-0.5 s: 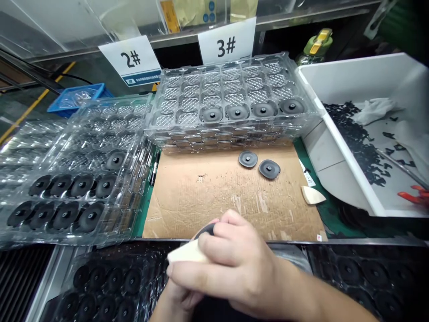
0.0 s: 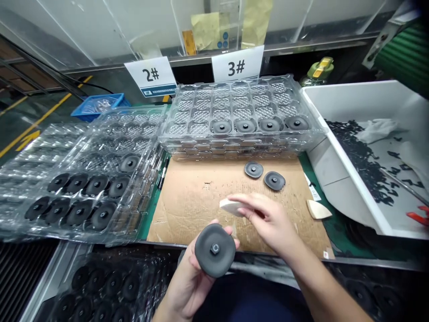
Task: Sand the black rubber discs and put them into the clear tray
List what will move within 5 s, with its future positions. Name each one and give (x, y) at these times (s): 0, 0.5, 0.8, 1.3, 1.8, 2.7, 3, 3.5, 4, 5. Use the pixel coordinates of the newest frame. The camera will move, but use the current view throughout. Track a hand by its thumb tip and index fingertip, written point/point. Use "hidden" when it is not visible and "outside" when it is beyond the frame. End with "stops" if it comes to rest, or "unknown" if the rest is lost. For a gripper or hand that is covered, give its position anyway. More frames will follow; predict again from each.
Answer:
black rubber disc: (215, 250) (220, 240) (216, 246) (216, 248) (217, 250) (220, 252) (214, 240) (207, 234) (210, 220) (216, 252)
cream wedge-shaped sanding sponge: (232, 207) (231, 218) (204, 219) (199, 250) (235, 202) (211, 229) (209, 215) (237, 212) (193, 223) (247, 218)
left hand: (197, 254)/(218, 225) (206, 246)/(216, 219) (210, 242)/(212, 216) unknown
right hand: (239, 214)/(224, 207) (242, 228)/(230, 207) (216, 241)/(199, 225) (221, 253)/(198, 249) (240, 208)/(229, 198) (225, 247)/(202, 244) (228, 225)/(208, 221) (241, 216)/(231, 205) (215, 250)/(197, 230) (251, 226)/(237, 211)

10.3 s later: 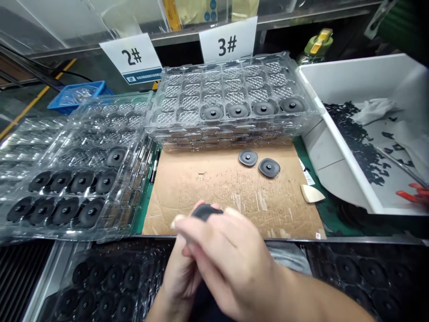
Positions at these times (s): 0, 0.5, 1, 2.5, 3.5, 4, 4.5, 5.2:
black rubber disc: (211, 240) (215, 248) (212, 245) (218, 255) (170, 221) (130, 186) (97, 157) (97, 157)
cream wedge-shaped sanding sponge: (182, 227) (207, 218) (224, 200) stops
right hand: (210, 247)/(190, 224) (224, 237)/(197, 236) (230, 194)/(221, 186) (230, 274)/(229, 266) (235, 196)/(231, 192) (232, 182)/(227, 181) (230, 178)/(227, 181) (229, 187)/(230, 180)

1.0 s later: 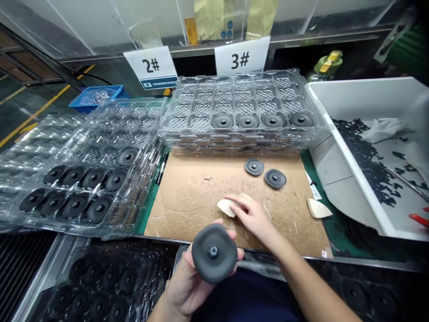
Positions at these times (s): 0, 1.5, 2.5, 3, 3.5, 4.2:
black rubber disc: (214, 253) (220, 265) (173, 225) (137, 186) (108, 156) (108, 156)
left hand: (195, 250)/(218, 225) (227, 307)/(219, 218) (140, 213)/(152, 228) unknown
right hand: (235, 203)/(226, 194) (235, 284)/(234, 276) (239, 204)/(235, 201) (236, 190)/(232, 189) (235, 186)/(231, 189) (234, 195)/(235, 188)

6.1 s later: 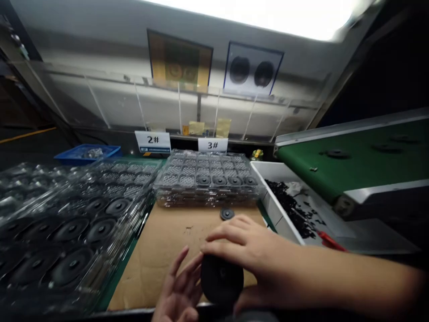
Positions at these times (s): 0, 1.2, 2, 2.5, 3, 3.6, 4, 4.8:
black rubber disc: (222, 276) (184, 252) (197, 249) (199, 251) (215, 270) (211, 266) (204, 256) (200, 260)
cream wedge-shaped sanding sponge: hidden (208, 253) (202, 244) (196, 241) (212, 240) (218, 261) (223, 250) (206, 263)
left hand: (191, 306)/(189, 250) (175, 247)/(178, 242) (197, 245)/(197, 237) (204, 251)/(199, 240) (221, 255)/(221, 258) (207, 258)/(214, 246) (195, 251)/(203, 242) (203, 256)/(201, 242)
right hand: (235, 304)/(203, 247) (213, 257)/(206, 245) (203, 240)/(192, 236) (211, 244)/(199, 236) (217, 243)/(207, 247) (223, 266)/(217, 249) (223, 255)/(217, 245) (216, 261)/(205, 251)

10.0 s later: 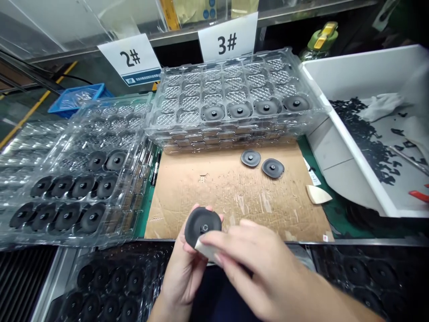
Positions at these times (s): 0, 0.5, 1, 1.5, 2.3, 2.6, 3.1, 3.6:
black rubber disc: (203, 229) (214, 238) (211, 243) (217, 246) (214, 251) (195, 224) (199, 226) (205, 232)
cream wedge-shaped sanding sponge: (208, 250) (222, 218) (245, 213) (257, 212) (188, 231) (229, 219) (197, 247) (209, 250)
left hand: (200, 232)/(202, 209) (210, 245)/(210, 212) (186, 250)/(214, 216) (191, 252)/(222, 218) (196, 239)/(213, 212) (175, 238)/(192, 203) (200, 232)/(199, 206) (183, 247)/(204, 209)
right hand: (211, 253)/(191, 238) (240, 246)/(218, 233) (250, 212)/(242, 203) (261, 218)/(250, 200) (214, 236)/(189, 237) (237, 215)/(227, 209) (204, 253)/(182, 241) (237, 256)/(214, 243)

